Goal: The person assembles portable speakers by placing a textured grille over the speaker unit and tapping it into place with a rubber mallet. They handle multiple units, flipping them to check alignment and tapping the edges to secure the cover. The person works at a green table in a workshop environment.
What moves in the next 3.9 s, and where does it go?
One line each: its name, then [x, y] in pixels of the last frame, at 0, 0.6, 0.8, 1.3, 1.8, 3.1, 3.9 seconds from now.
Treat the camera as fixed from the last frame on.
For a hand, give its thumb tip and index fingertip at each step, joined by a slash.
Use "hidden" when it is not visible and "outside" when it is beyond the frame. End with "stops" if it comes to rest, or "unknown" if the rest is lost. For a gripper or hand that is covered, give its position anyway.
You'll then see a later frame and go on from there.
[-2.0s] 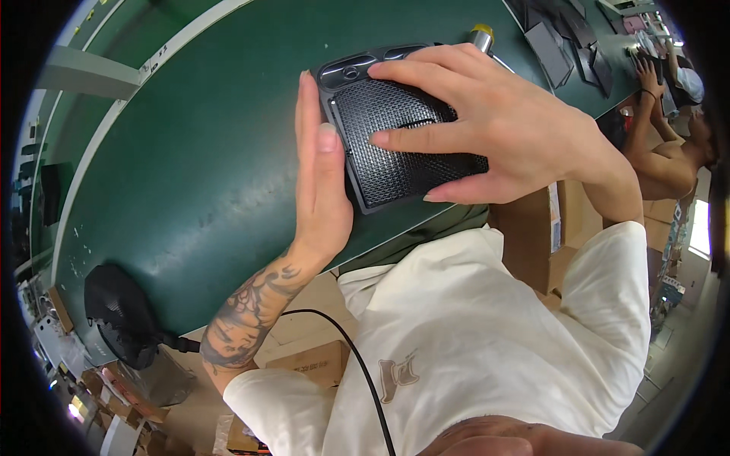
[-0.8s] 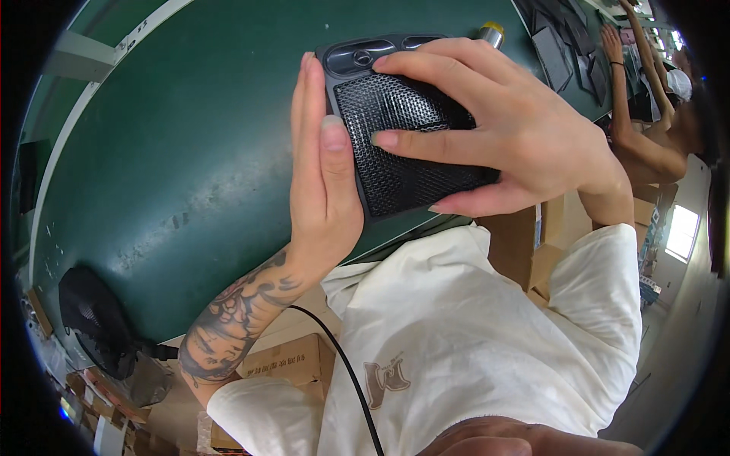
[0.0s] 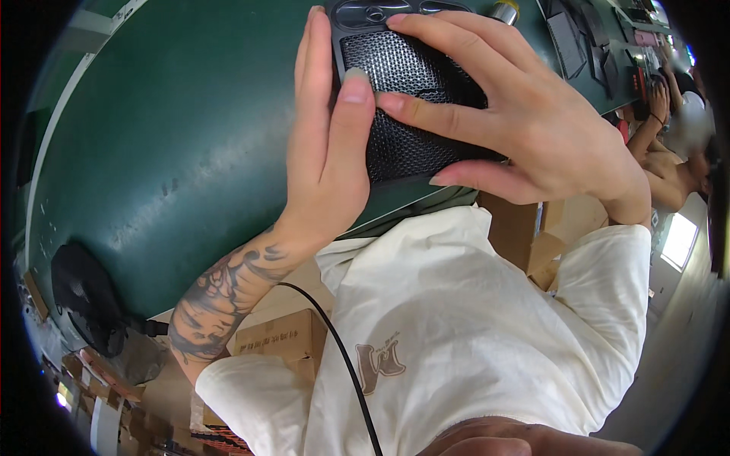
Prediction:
black portable speaker with mesh grille: [413, 89] [415, 97] [420, 93] [423, 89] [395, 38] [373, 49] [385, 42]
left hand: [349, 74]/[330, 16] [359, 34]/[353, 11] [361, 30]/[358, 5] [350, 30]/[353, 5] [320, 44]/[284, 15] outside [392, 8]/outside
right hand: [460, 166]/[398, 107] [471, 179]/[406, 115] [473, 181]/[408, 111] [422, 184]/[391, 165] [495, 93]/[471, 64] [458, 86]/[460, 35] [443, 113]/[468, 32]

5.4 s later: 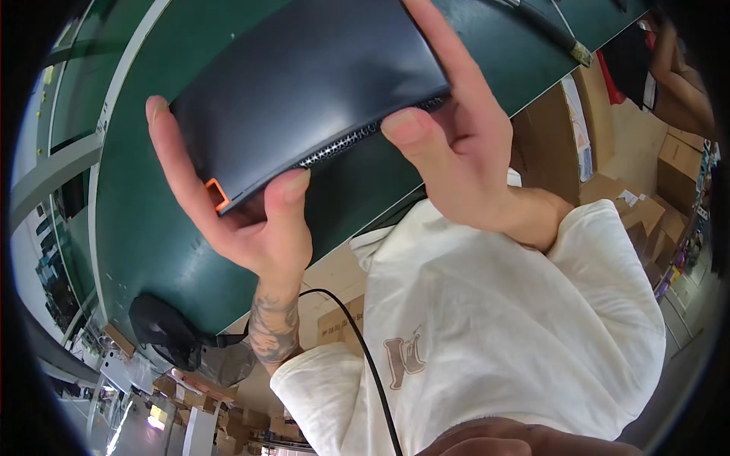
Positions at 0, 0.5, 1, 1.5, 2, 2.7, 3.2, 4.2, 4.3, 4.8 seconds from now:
black portable speaker with mesh grille: [310, 97] [284, 94] [285, 113] [273, 101] [273, 90] [274, 75] [269, 69] [278, 69] [272, 70] [291, 94]
rubber mallet with yellow and black head: [513, 6] [513, 6] [513, 6] [513, 6] outside outside [512, 99] [500, 148] [480, 98] [501, 45]
left hand: [301, 177]/[159, 114] [291, 166]/[146, 116] [232, 156]/[174, 104] [186, 92]/[154, 63] [162, 156]/[161, 122] [282, 155]/[284, 107] [285, 150]/[290, 103] [286, 151]/[286, 104] [286, 151]/[287, 104] [302, 187]/[288, 129]
right hand: [373, 171]/[387, 19] [364, 124]/outside [325, 107]/[298, 21] [297, 46]/outside [467, 0]/outside outside [489, 89]/[435, 43] [490, 143]/[445, 147] [485, 122]/[434, 128] [487, 44]/[457, 26]

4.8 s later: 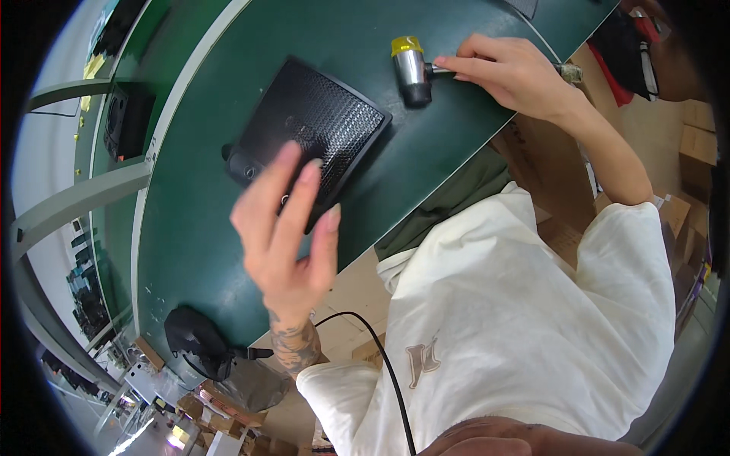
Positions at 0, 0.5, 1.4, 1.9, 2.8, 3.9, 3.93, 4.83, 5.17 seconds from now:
black portable speaker with mesh grille: [308, 135] [309, 139] [309, 135] [310, 150] [312, 175] [297, 86] stops
rubber mallet with yellow and black head: [479, 71] [468, 65] [469, 57] [452, 96] [447, 21] [407, 4] stops
left hand: [322, 205]/[307, 160] [351, 160]/[335, 73] [332, 100]/[289, 68] [286, 108]/[278, 86] [338, 221]/[265, 136] [253, 153]/[220, 107] [252, 153]/[220, 105] [236, 152]/[218, 94] [232, 151]/[219, 90]
right hand: [470, 72]/[440, 62] [446, 70]/[426, 56] [443, 57]/[425, 43] [420, 57]/[387, 78] [399, 13]/[396, 9] [340, 90]/[329, 16] [336, 90]/[332, 12] [328, 95]/[328, 36] [327, 96]/[326, 38]

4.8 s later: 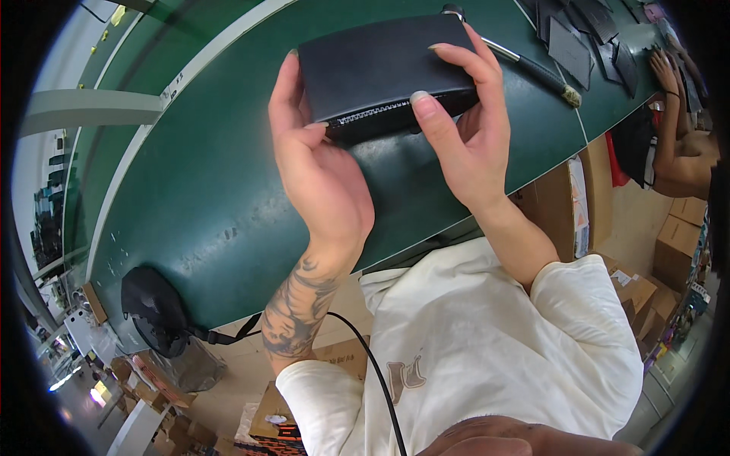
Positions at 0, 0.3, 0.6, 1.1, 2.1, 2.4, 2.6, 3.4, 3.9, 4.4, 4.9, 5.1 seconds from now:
black portable speaker with mesh grille: [388, 78] [387, 79] [387, 81] [388, 83] [395, 81] [395, 81] [395, 81] [403, 85] [397, 91] [397, 81] [382, 76] [385, 72]
rubber mallet with yellow and black head: [516, 57] [516, 57] [516, 57] [516, 57] [517, 46] [516, 63] [447, 98] [436, 103] [427, 107] [548, 79] [537, 87] [537, 87]
left hand: [308, 119]/[297, 52] [302, 116]/[300, 48] [302, 116]/[301, 48] [312, 119]/[299, 50] [289, 154]/[279, 103] [332, 151]/[307, 111] [381, 146]/[280, 71] [376, 126]/[347, 91] [380, 129]/[336, 73] [365, 135]/[274, 45] [358, 128]/[332, 61] [365, 128]/[335, 69]
right hand: [415, 103]/[436, 51] [415, 104]/[435, 52] [414, 108]/[436, 53] [414, 112]/[436, 57] [504, 39]/[493, 21] [536, 65]/[491, 36] [470, 91]/[428, 62] [456, 101]/[416, 56] [445, 102]/[409, 65] [546, 77]/[538, 58] [463, 83]/[456, 3] [418, 99]/[406, 18]

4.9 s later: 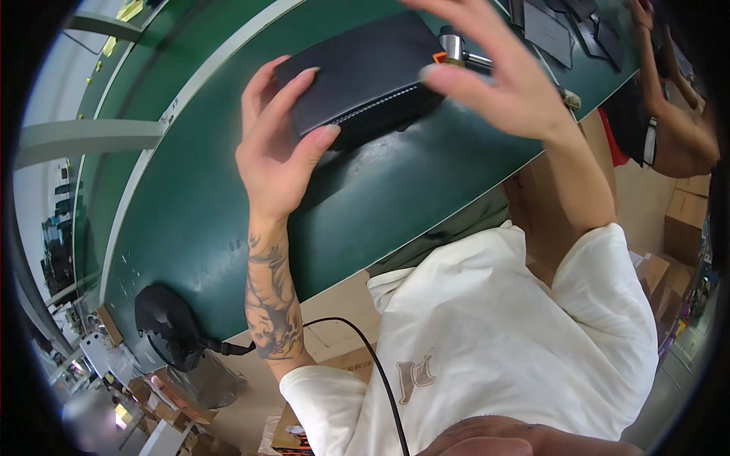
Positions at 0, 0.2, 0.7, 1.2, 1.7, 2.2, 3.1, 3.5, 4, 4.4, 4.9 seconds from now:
black portable speaker with mesh grille: [359, 80] [362, 76] [367, 82] [343, 122] [347, 117] [348, 117] [350, 119] [353, 125] [352, 130] [355, 126] [357, 125]
rubber mallet with yellow and black head: [504, 71] [504, 71] [504, 71] [504, 71] outside [292, 30] [323, 36] [349, 53] [381, 82] [472, 28] [488, 22]
left hand: [343, 132]/[312, 72] [350, 131]/[316, 78] [365, 133]/[327, 77] [277, 116]/[277, 99] [310, 117]/[289, 89] [311, 111]/[293, 87] [312, 115]/[293, 92] [315, 116]/[290, 92] [327, 132]/[284, 97] [337, 143]/[297, 107] [342, 154]/[304, 110]
right hand: [437, 77]/[421, 1] [396, 98]/[375, 22] [406, 100]/[384, 30] [482, 57]/[468, 29] outside [294, 54]/[286, 40] [310, 50]/[321, 35] [341, 58]/[320, 47] [362, 80]/[328, 62] [429, 13]/outside [440, 14]/outside

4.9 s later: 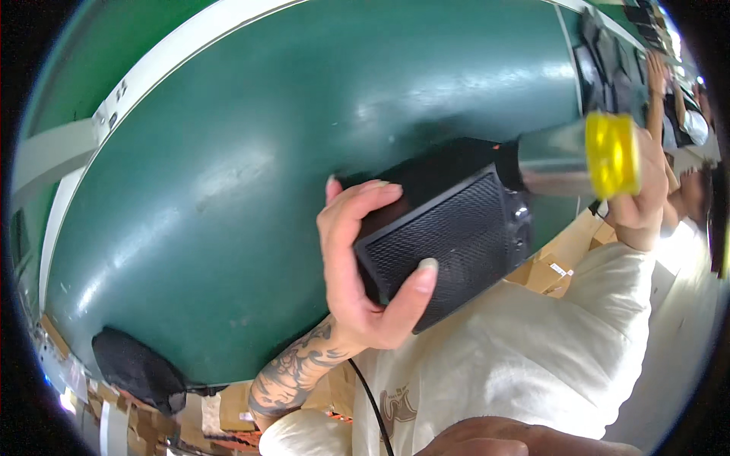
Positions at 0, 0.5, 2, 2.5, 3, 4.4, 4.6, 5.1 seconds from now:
black portable speaker with mesh grille: [443, 234] [441, 231] [447, 194] [458, 198] [454, 187] [487, 246] stops
rubber mallet with yellow and black head: [593, 165] [582, 165] [541, 311] [576, 267] [553, 282] [527, 240] [524, 240] [522, 244]
left hand: [423, 270]/[377, 192] [411, 243]/[338, 155] [372, 195]/[367, 136] [389, 204]/[387, 146] [374, 199]/[374, 143] [455, 282]/[487, 266] [459, 288]/[491, 273] [461, 291]/[489, 276]
right hand: [587, 170]/[582, 137] [576, 171]/[567, 140] [520, 290]/[526, 266] [561, 260]/[568, 232] [533, 272]/[539, 252] [547, 215]/[517, 216] [542, 214]/[514, 216] [539, 216]/[508, 219]

